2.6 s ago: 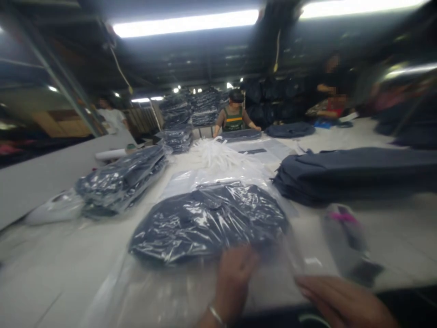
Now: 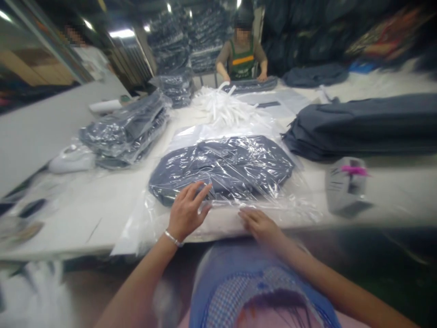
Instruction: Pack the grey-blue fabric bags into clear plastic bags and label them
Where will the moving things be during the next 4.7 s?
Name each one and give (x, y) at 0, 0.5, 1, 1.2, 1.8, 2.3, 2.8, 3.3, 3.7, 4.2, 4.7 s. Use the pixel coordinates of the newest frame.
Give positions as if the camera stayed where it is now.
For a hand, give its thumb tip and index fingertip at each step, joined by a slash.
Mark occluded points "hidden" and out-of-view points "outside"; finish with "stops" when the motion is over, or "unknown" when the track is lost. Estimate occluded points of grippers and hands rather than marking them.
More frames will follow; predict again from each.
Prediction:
grey-blue fabric bag in clear plastic bag: (222, 170) (223, 168) (225, 167) (227, 168) (225, 170) (227, 168) (230, 170) (232, 169) (233, 169) (231, 170) (225, 171)
left hand: (207, 203)/(211, 187) (195, 176)/(204, 169) (197, 180)/(205, 172) (201, 186)/(209, 178) (206, 217)/(219, 205) (185, 176)/(184, 164) (191, 192)/(192, 180) (192, 190)/(194, 180) (193, 190)/(194, 180) (192, 190)/(193, 180) (189, 195)/(198, 187)
right hand: (248, 225)/(240, 218) (255, 221)/(247, 223) (233, 223)/(228, 221) (241, 230)/(233, 228) (241, 181)/(242, 166) (250, 180)/(249, 167) (256, 186)/(256, 172) (198, 247)/(192, 238) (185, 236)/(185, 237) (185, 248)/(186, 249) (253, 236)/(243, 229)

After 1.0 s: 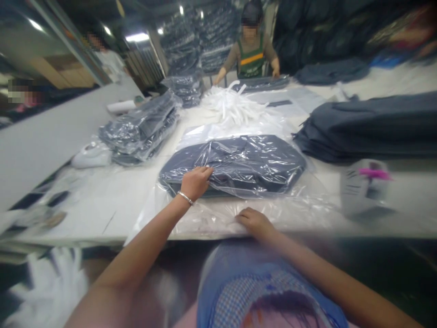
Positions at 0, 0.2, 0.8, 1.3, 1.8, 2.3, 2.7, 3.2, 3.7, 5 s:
grey-blue fabric bag in clear plastic bag: (234, 167) (235, 168) (234, 170) (236, 167) (238, 169) (240, 169) (241, 169) (239, 169) (234, 170) (226, 173)
left hand: (205, 178)/(214, 170) (209, 185)/(218, 177) (214, 215)/(227, 204) (194, 174)/(193, 162) (199, 190)/(200, 178) (200, 188)/(202, 178) (201, 188)/(202, 178) (200, 188)/(201, 178) (197, 193)/(205, 185) (209, 228)/(208, 206)
right hand: (240, 223)/(235, 221) (248, 230)/(240, 228) (250, 181)/(251, 166) (259, 180)/(258, 167) (265, 187)/(265, 172) (205, 244)/(199, 235) (193, 232)/(192, 234) (192, 244)/(193, 245) (261, 237)/(250, 229) (294, 222)/(286, 208)

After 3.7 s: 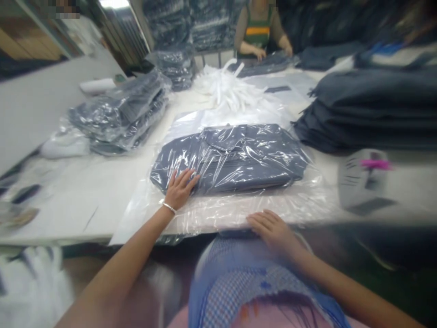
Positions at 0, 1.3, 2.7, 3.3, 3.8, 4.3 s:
left hand: (190, 185)/(199, 177) (204, 221)/(202, 199) (192, 232)/(194, 214) (179, 217)/(181, 206) (167, 203)/(175, 202) (169, 177)/(169, 186)
right hand: (258, 229)/(247, 222) (291, 213)/(284, 200) (301, 197)/(289, 187) (302, 199)/(288, 189) (302, 198)/(289, 188) (287, 168)/(290, 179)

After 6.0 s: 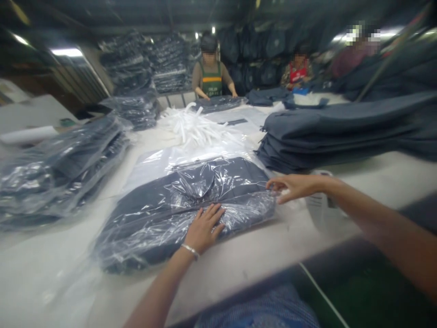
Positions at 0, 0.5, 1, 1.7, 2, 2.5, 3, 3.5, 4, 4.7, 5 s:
grey-blue fabric bag in clear plastic bag: (190, 210) (190, 210) (187, 212) (183, 211) (183, 210) (185, 209) (182, 213) (184, 212) (184, 215) (197, 208) (205, 204)
piece of clear tape: hidden hidden hidden hidden (357, 218) (359, 248) (300, 215) (251, 189) (251, 185) hidden hidden
left hand: (223, 225)/(225, 211) (221, 225)/(223, 209) (222, 226)/(223, 209) (221, 223)/(222, 207) (221, 223)/(222, 207) (220, 224)/(221, 207) (221, 226)/(223, 209) (223, 228)/(225, 210) (223, 228)/(225, 210) (220, 223)/(221, 207) (156, 228)/(157, 213)
right hand: (277, 202)/(267, 190) (274, 186)/(276, 187) (259, 205)/(252, 196) (344, 206)/(336, 207) (371, 224)/(360, 220) (363, 247)/(357, 246) (303, 218)/(304, 218) (253, 195)/(259, 191) (254, 190)/(257, 186) (235, 204)/(230, 187) (236, 202)/(231, 184)

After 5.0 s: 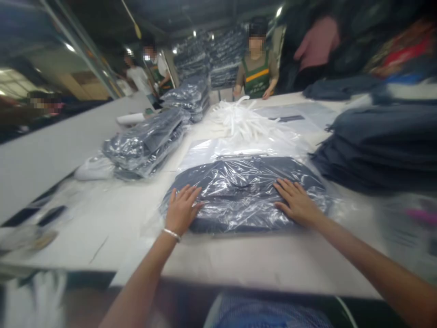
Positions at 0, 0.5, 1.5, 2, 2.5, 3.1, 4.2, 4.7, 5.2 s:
grey-blue fabric bag in clear plastic bag: (244, 195) (246, 193) (246, 195) (248, 193) (246, 193) (247, 193) hidden hidden (225, 194)
piece of clear tape: hidden hidden hidden hidden hidden hidden hidden outside (377, 270)
left hand: (202, 203)/(204, 191) (190, 201)/(189, 203) (194, 216)/(193, 208) (193, 205)/(193, 206) (188, 209)/(185, 213) (195, 205)/(191, 211) unknown
right hand: (277, 203)/(274, 184) (282, 197)/(276, 183) (289, 193)/(278, 183) (285, 192)/(279, 181) (283, 196)/(278, 184) (292, 191)/(281, 182) outside outside (396, 284)/(375, 275)

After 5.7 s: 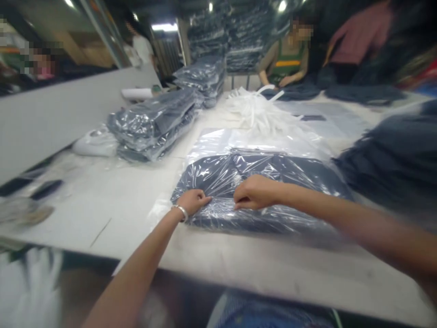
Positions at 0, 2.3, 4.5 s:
grey-blue fabric bag in clear plastic bag: (258, 193) (274, 189) (283, 205)
left hand: (212, 198)/(204, 204) (252, 201)/(269, 192) (182, 211)/(181, 201)
right hand: (237, 208)/(242, 208) (291, 196)/(281, 188) unknown

